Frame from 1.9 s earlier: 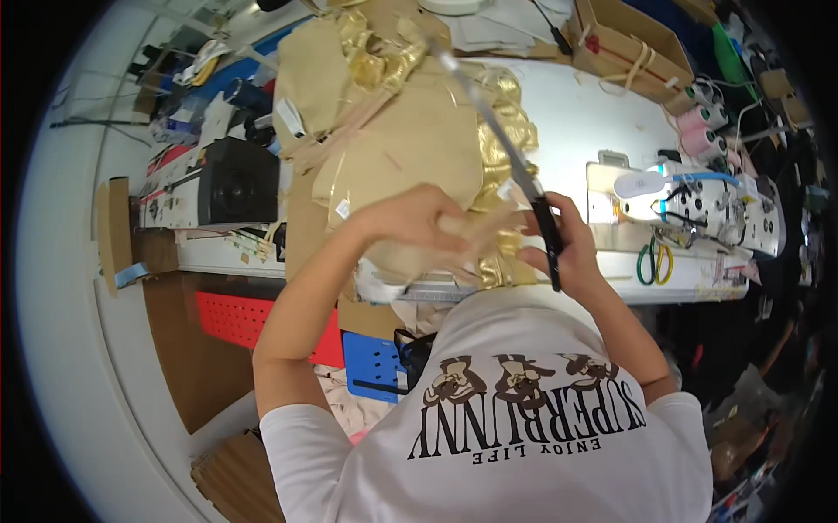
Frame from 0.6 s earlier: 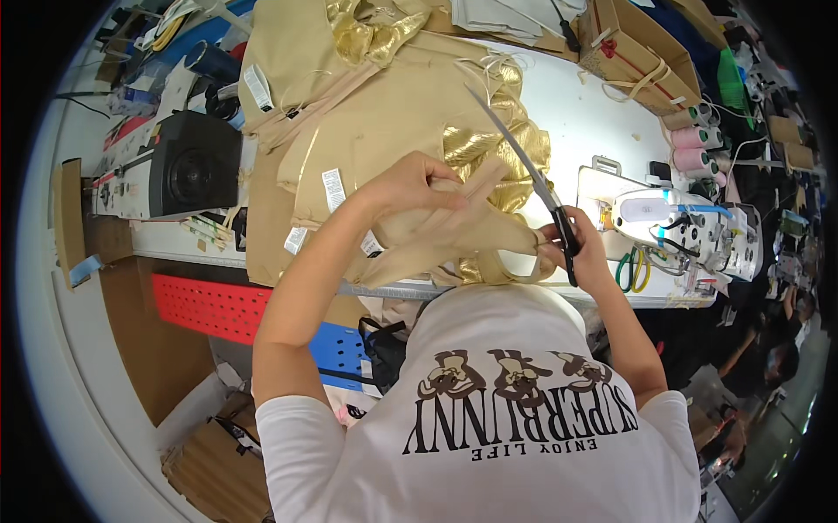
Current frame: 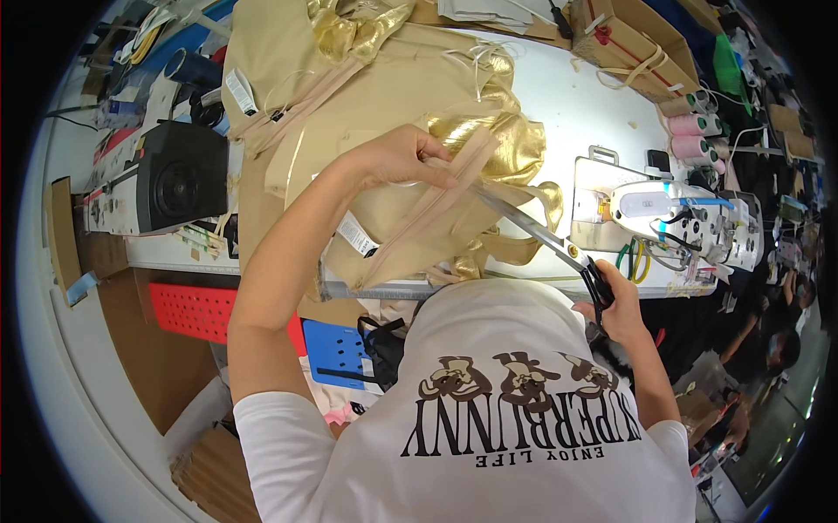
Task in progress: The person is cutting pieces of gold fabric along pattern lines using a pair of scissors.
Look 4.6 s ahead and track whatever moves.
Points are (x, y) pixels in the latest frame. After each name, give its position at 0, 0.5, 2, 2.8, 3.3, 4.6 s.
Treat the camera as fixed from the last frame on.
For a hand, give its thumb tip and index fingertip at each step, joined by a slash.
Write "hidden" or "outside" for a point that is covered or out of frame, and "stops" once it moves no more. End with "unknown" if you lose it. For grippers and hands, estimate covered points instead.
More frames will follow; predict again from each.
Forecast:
large black-handled scissors: (563, 248) (560, 245) (538, 233) (540, 239) (535, 237) (466, 149)
beige and gold garment with zipper: (439, 207) (438, 206) (428, 204) (431, 214) (432, 208) (426, 219)
left hand: (457, 187)/(456, 173) (455, 190)/(454, 176) (461, 222)/(458, 208) (465, 234)/(470, 209) (470, 233)/(470, 218) (460, 189)/(469, 171)
right hand: (575, 310)/(596, 265) (571, 307)/(594, 259) (550, 294)/(572, 242) (555, 286)/(568, 247) (549, 287)/(566, 241) (480, 224)/(488, 177)

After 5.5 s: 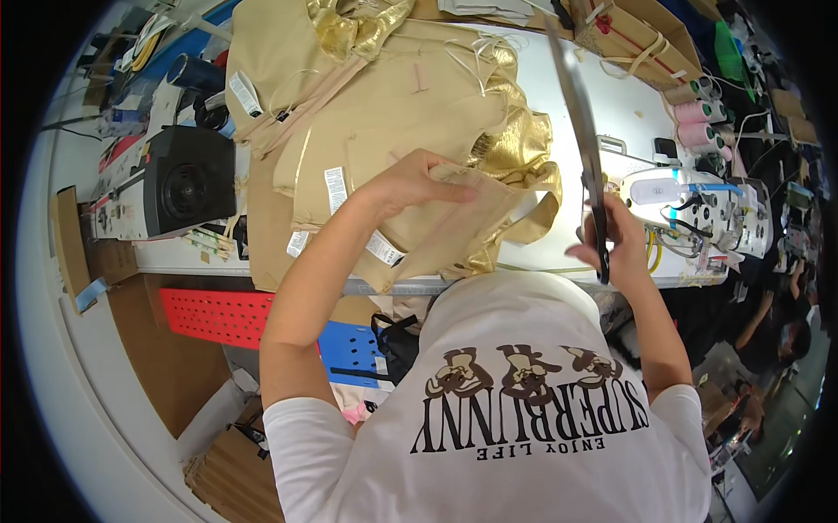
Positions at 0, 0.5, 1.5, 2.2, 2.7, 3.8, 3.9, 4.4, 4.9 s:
large black-handled scissors: (589, 160) (575, 256) (578, 244) (569, 239) (567, 246) (565, 236) (560, 235) (557, 244) (553, 240)
left hand: (476, 198)/(474, 182) (473, 196)/(475, 180) (471, 198)/(474, 180) (472, 208)/(481, 188) (466, 199)/(478, 178) (479, 226)/(487, 203) (481, 230)/(490, 206) (485, 233)/(496, 211) (492, 238)/(501, 216)
right hand: (566, 250)/(588, 196) (587, 319)/(610, 269) (591, 306)/(616, 254) (581, 302)/(607, 247) (579, 301)/(598, 256) (579, 295)/(602, 244) (574, 294)/(598, 240) (572, 292)/(585, 251) (567, 291)/(584, 245)

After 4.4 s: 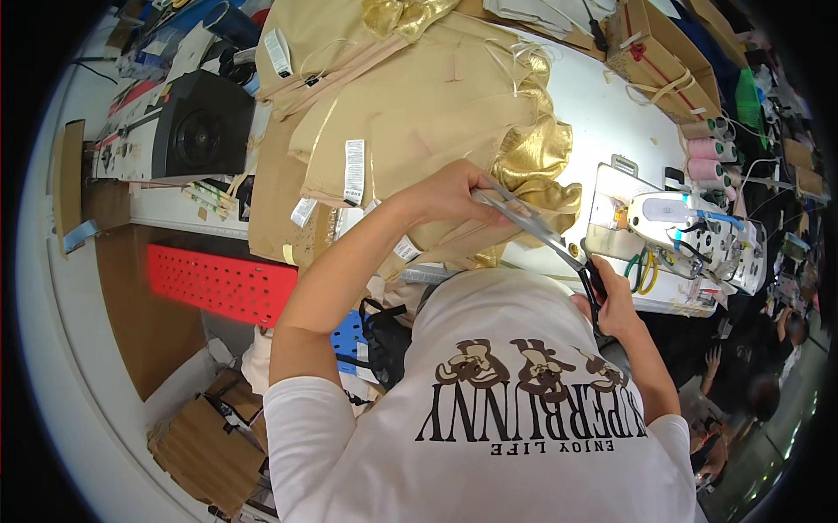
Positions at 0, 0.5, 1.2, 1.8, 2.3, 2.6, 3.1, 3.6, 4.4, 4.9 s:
large black-handled scissors: (563, 250) (560, 246) (565, 204) (481, 123) (486, 115) (492, 108) (463, 137) (486, 117) (496, 116) (506, 119)
left hand: (501, 226)/(513, 207) (507, 231)/(518, 211) (493, 198)/(487, 183) (463, 166)/(458, 153) (488, 188)/(481, 178) (490, 185)/(482, 176) (494, 174)/(496, 159) (482, 174)/(485, 163) (479, 172)/(484, 169) (435, 211)/(429, 190)
right hand: (572, 299)/(589, 261) (567, 297)/(589, 255) (563, 270)/(591, 231) (499, 197)/(507, 159) (503, 189)/(512, 151) (507, 182)/(516, 145) (504, 182)/(516, 153) (512, 180)/(518, 145) (515, 184)/(517, 153) (519, 187)/(523, 154)

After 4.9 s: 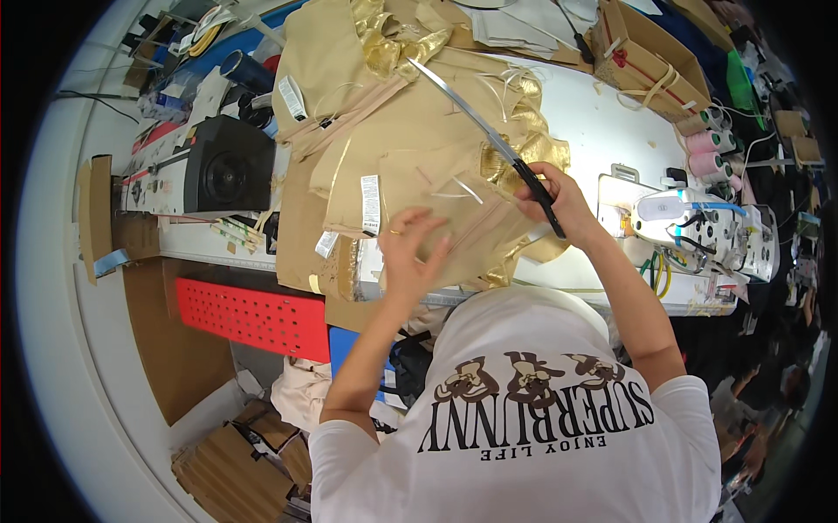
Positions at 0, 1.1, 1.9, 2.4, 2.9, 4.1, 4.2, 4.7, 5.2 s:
large black-handled scissors: (500, 144) (480, 137) (572, 198) (559, 232) (578, 230) (610, 208) (586, 161) (502, 142) (501, 123)
beige and gold garment with zipper: (461, 220) (458, 214) (386, 121) (341, 69) stops
beige and gold garment with zipper: (419, 133) (419, 133) (419, 133) (419, 133) (436, 194) (451, 174) (454, 177) (436, 176) (440, 174)
left hand: (444, 236)/(436, 216) (465, 241)/(454, 223) unknown
right hand: (519, 206)/(520, 175) (504, 202)/(508, 171) (570, 261)/(595, 218) (565, 284)/(579, 250) (572, 284)/(591, 251) (587, 277)/(623, 235) (563, 245)/(599, 193) (517, 205)/(525, 166) (515, 189)/(524, 154)

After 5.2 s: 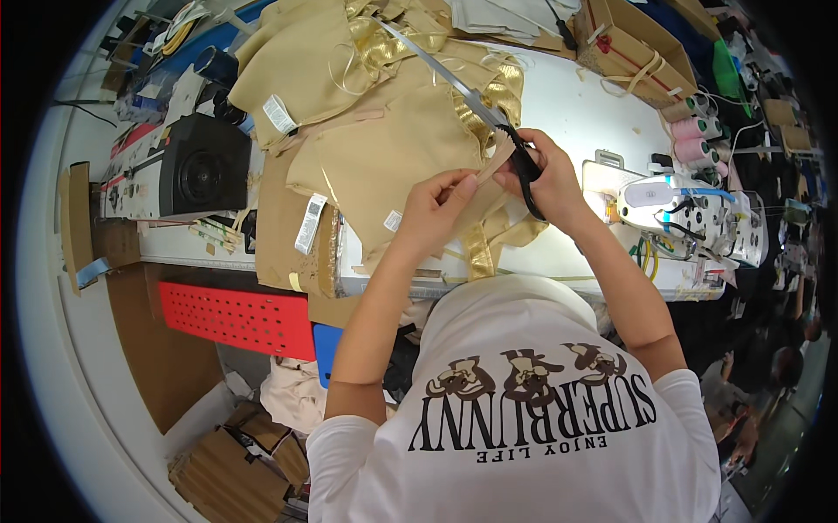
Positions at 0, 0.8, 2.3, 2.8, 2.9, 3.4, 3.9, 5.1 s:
large black-handled scissors: (482, 110) (484, 117) (530, 127) (567, 234) (579, 239) (602, 241) (607, 239) (597, 219)
left hand: (474, 182)/(477, 179) (476, 192)/(475, 189) (473, 179)/(474, 176) (477, 163)/(479, 160) (481, 156)/(484, 154) (489, 137)/(496, 136) (499, 131)/(508, 131) (527, 173)/(532, 167)
right hand: (497, 177)/(506, 141) (496, 173)/(507, 135) (523, 191)/(540, 157) (577, 300)/(596, 253) (583, 303)/(603, 257) (602, 305)/(621, 264) (606, 302)/(626, 260) (599, 282)/(625, 223)

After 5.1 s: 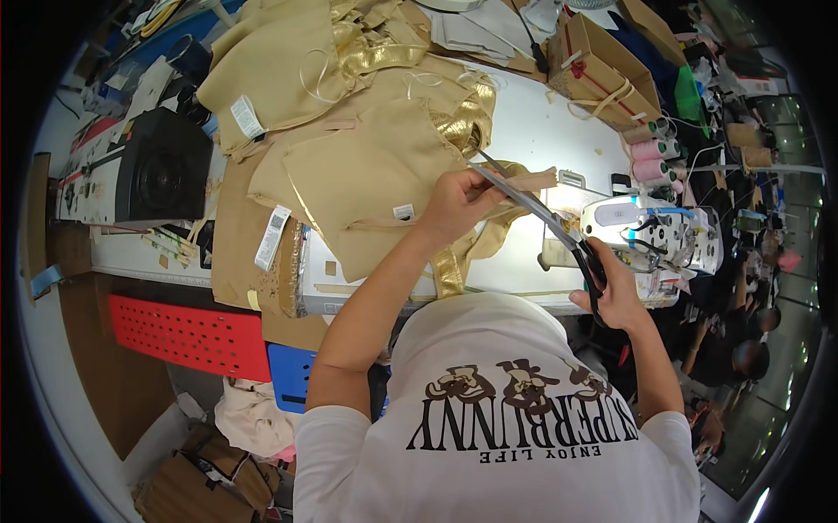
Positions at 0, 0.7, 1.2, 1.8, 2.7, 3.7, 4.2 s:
large black-handled scissors: (566, 237) (558, 233) (551, 231) (548, 221) (475, 189) (423, 139) (430, 139)
beige and gold garment with zipper: (388, 177) (389, 174) (392, 173) (391, 175) (409, 223) (388, 216) (389, 213)
left hand: (503, 192)/(507, 186) (502, 205)/(508, 201) (503, 209)/(507, 202) (489, 199)/(492, 194) (475, 258)/(484, 231) (441, 202)/(439, 201) (447, 217)/(443, 197)
right hand: (569, 296)/(591, 240) (566, 294)/(585, 241) (574, 280)/(578, 240) (550, 272)/(564, 240) (497, 252)/(502, 209) (464, 222)/(463, 169) (466, 215)/(464, 168)

